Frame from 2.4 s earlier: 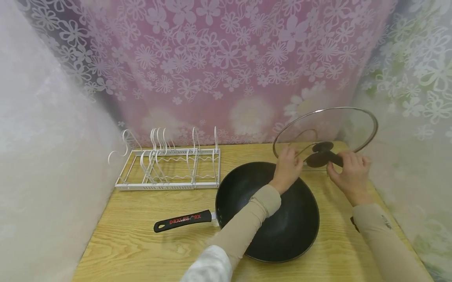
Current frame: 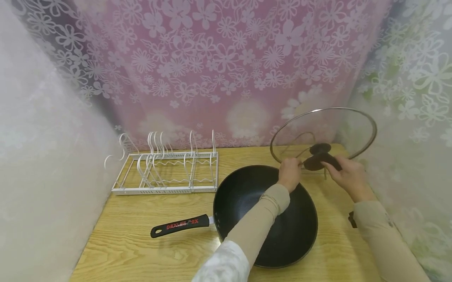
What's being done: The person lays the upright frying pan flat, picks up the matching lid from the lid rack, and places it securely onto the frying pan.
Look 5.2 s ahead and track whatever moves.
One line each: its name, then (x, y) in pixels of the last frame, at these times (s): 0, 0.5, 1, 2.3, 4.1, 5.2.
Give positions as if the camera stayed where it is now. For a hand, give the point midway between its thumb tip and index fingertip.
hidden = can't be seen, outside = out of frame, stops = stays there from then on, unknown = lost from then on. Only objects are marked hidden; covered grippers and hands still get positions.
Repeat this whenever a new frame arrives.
glass pan lid with black handle: (323, 139) (327, 134) (333, 128) (349, 109) hidden hidden
left hand: (305, 165) (306, 165) (305, 165) (307, 155) (271, 187) (232, 202)
right hand: (333, 164) (336, 160) (340, 155) (348, 145) unknown

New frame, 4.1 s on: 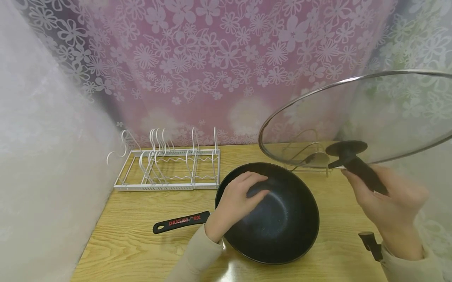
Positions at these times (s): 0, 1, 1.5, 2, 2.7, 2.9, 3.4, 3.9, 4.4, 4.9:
glass pan lid with black handle: hidden hidden (325, 150) (313, 157) (300, 166) (297, 169) (289, 180) (283, 190) (276, 193) (271, 198)
left hand: (273, 185) (234, 200) (221, 202) (216, 209) (213, 218) stops

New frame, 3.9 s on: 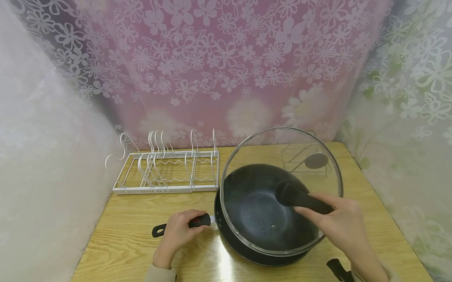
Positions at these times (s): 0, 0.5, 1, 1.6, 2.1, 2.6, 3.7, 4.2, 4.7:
glass pan lid with black handle: (281, 191) (275, 194) (270, 199) (267, 203) (265, 205) (265, 209) (264, 213) stops
right hand: (304, 203) (295, 197) (289, 195) (284, 198) (280, 197) (278, 200) (276, 205) stops

